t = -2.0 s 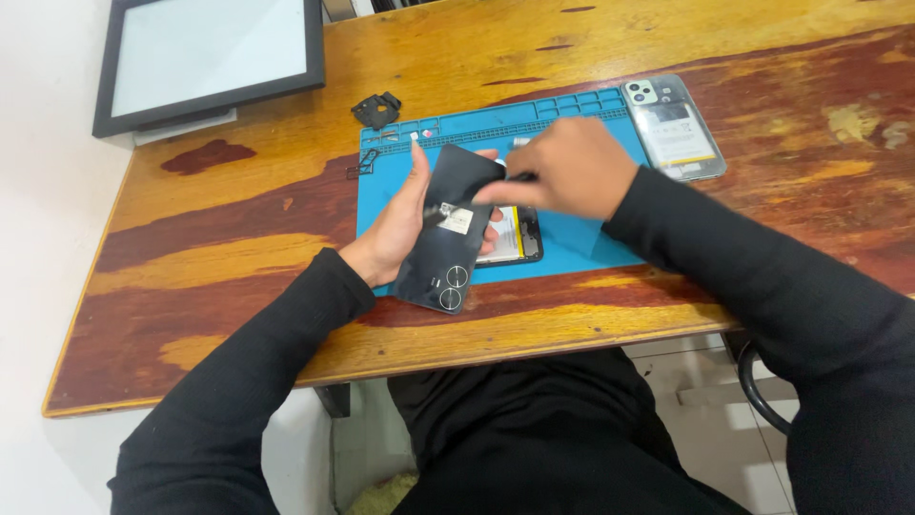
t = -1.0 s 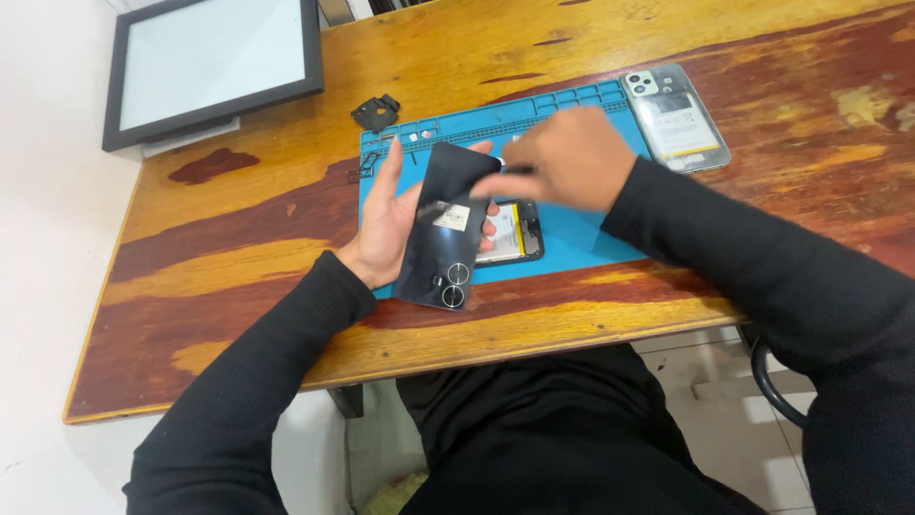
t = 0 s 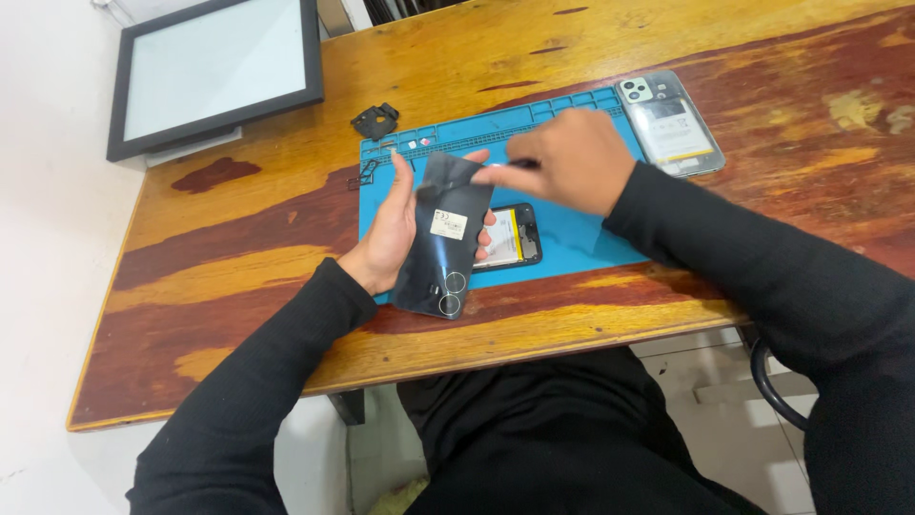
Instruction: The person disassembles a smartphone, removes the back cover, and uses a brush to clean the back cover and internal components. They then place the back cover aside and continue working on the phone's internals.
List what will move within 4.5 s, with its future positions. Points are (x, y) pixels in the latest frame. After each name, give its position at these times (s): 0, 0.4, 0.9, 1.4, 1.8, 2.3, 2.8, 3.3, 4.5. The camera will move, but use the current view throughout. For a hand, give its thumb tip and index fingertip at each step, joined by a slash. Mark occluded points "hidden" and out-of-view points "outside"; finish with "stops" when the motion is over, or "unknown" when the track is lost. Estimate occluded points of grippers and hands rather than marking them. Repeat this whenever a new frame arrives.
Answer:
black phone back cover with white sticker: (443, 233) (445, 231) (443, 234) (444, 232) (445, 232) (445, 233) (444, 252) (428, 259) (432, 261)
small black cleaning brush: (499, 169) (496, 170) (499, 148) (498, 144) (496, 169) (507, 142) (522, 166) (525, 195) (540, 206)
left hand: (390, 151)/(483, 163) (385, 151)/(470, 140) (386, 151)/(472, 142) (388, 154)/(468, 143) (388, 153)/(468, 144) (391, 154)/(471, 143) (434, 170)/(495, 204) (458, 224)/(447, 204) (468, 279)/(457, 205)
right hand: (488, 171)/(529, 155) (488, 174)/(530, 160) (485, 169)/(528, 154) (487, 169)/(533, 155) (487, 170)/(534, 156) (503, 152)/(548, 144) (522, 174)/(577, 164) (523, 207)/(565, 183) (531, 212)/(581, 197)

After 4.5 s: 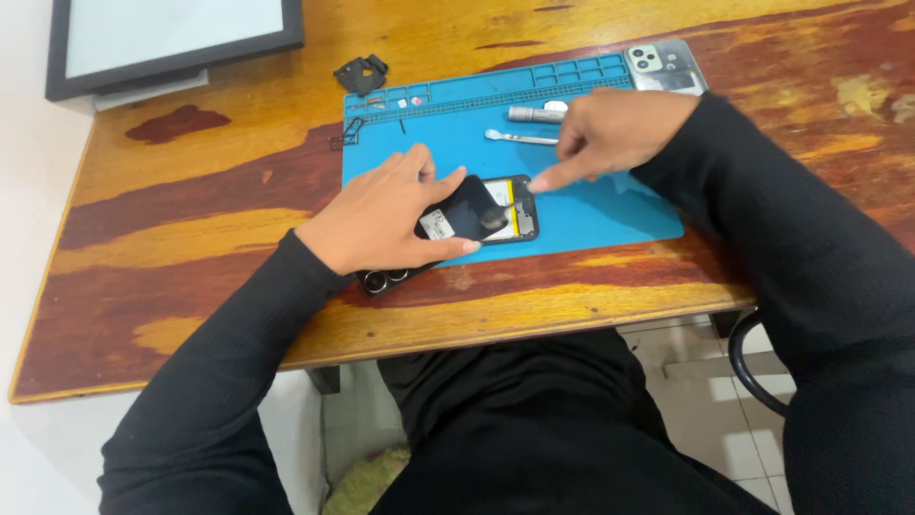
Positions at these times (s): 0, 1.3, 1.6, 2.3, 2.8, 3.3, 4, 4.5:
small black cleaning brush: (545, 180) (528, 153) (537, 163) (540, 189) (527, 169) (533, 166) (515, 165) (535, 190)
left hand: (469, 254)/(458, 174) (468, 258)/(444, 195) (469, 259)/(445, 196) (470, 257)/(447, 194) (467, 259)/(446, 197) (439, 279)/(432, 192) (423, 280)/(422, 199) (424, 279)/(420, 199)
right hand: (536, 186)/(587, 174) (524, 166)/(577, 160) (537, 180)/(585, 168) (540, 196)/(594, 181) (523, 186)/(571, 174) (524, 177)/(573, 166) (509, 180)/(554, 168) (521, 191)/(572, 171)

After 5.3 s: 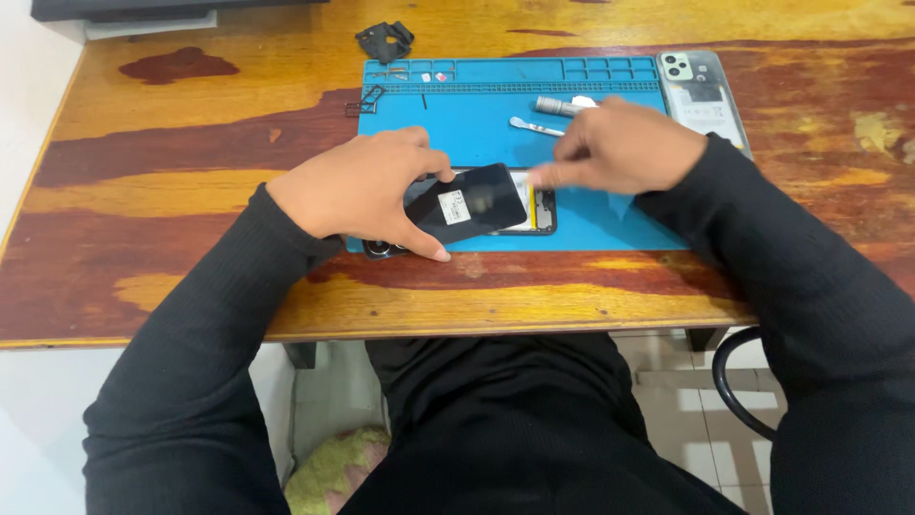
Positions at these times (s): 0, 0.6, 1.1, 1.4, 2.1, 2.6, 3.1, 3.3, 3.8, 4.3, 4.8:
small black cleaning brush: (545, 173) (545, 193) (549, 168) (548, 171) (530, 164) (530, 195) (535, 149) (526, 163) (539, 152) (509, 175) (547, 179)
left hand: (435, 261)/(440, 180) (435, 260)/(439, 181) (437, 262)/(440, 182) (437, 262)/(440, 183) (436, 259)/(446, 173) (436, 253)/(449, 157) (429, 260)/(434, 174) (417, 257)/(432, 171) (417, 255)/(419, 176) stops
right hand: (541, 182)/(578, 175) (543, 193)/(586, 188) (543, 191)/(586, 183) (529, 185)/(574, 172) (522, 180)/(560, 172) (526, 194)/(578, 187) (523, 166)/(567, 163) (521, 176)/(561, 172) (520, 174)/(562, 167) (504, 190)/(551, 183) (534, 195)/(575, 182)

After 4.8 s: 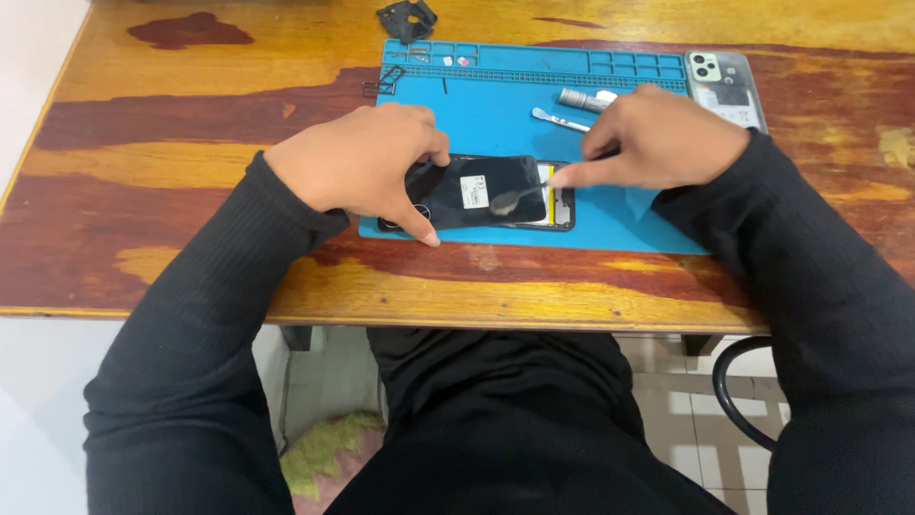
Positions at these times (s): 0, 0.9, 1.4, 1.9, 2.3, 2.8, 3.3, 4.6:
black phone back cover with white sticker: (462, 193) (465, 192) (465, 194) (464, 194) (467, 195) (466, 193) (463, 193) (518, 179)
small black cleaning brush: (563, 176) (534, 189) (568, 182) (547, 158) (532, 163) (531, 181) (543, 154) (640, 55)
left hand: (427, 242)/(434, 162) (430, 243)/(435, 163) (430, 244)/(435, 164) (430, 243)/(437, 164) (433, 244)/(437, 164) (433, 244)/(436, 165) (433, 242)/(432, 164) (475, 227)/(505, 135)
right hand: (550, 192)/(591, 182) (540, 195)/(580, 187) (544, 196)/(590, 192) (540, 180)/(584, 173) (535, 178)/(570, 172) (533, 176)/(577, 166) (522, 171)/(570, 159) (656, 45)/(683, 76)

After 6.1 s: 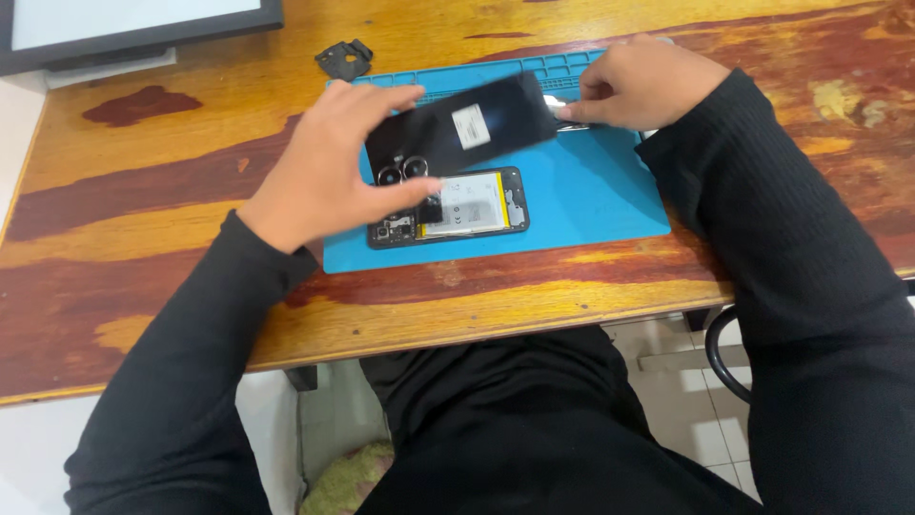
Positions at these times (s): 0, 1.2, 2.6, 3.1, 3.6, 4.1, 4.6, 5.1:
black phone back cover with white sticker: (460, 130) (272, 144) (292, 158) stops
small black cleaning brush: (593, 123) (570, 147) (571, 155) stops
silver precision screwdriver: (537, 104) (537, 104) (530, 78) (517, 106) (521, 113) (518, 116) (521, 120) (520, 135)
left hand: (430, 191)/(417, 93) (304, 170)/(231, 166) (371, 145)/(354, 143) (430, 201)/(424, 177) (429, 199)/(425, 179) (427, 200)/(424, 179) (471, 121)/(483, 110) (489, 132)/(499, 151)
right hand: (564, 116)/(607, 115) (564, 138)/(601, 132) (529, 93)/(533, 71) (512, 120)/(509, 51) (511, 122)/(517, 61) (506, 126)/(511, 63) (495, 133)/(516, 84) (512, 105)/(532, 103)

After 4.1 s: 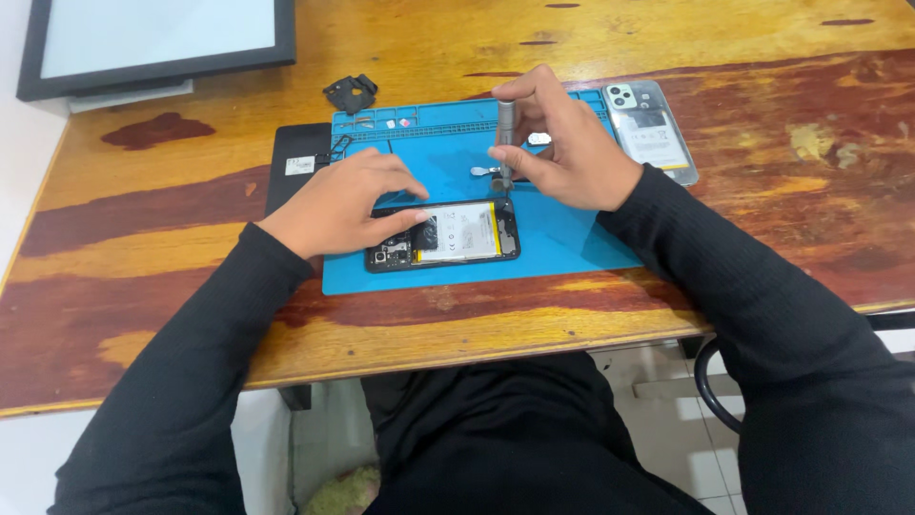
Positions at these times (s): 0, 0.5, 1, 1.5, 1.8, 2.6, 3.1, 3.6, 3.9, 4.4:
silver precision screwdriver: (506, 145) (507, 149) (509, 162) (515, 165) (509, 169) (513, 171) (511, 171) (505, 171) stops
left hand: (421, 221)/(419, 201) (463, 149)/(475, 138) (479, 159)/(489, 176) (487, 169)/(492, 179) (497, 179)/(496, 178) (513, 209)/(507, 194) (513, 203)/(509, 191) (508, 198)/(497, 180) (508, 193)/(497, 173) (495, 179)/(493, 158)
right hand: (496, 154)/(500, 97) (485, 160)/(504, 116) (500, 135)/(518, 134) (508, 124)/(530, 126) (497, 155)/(519, 140) (502, 137)/(526, 128) (502, 139)/(526, 136) (497, 140)/(514, 139) stops

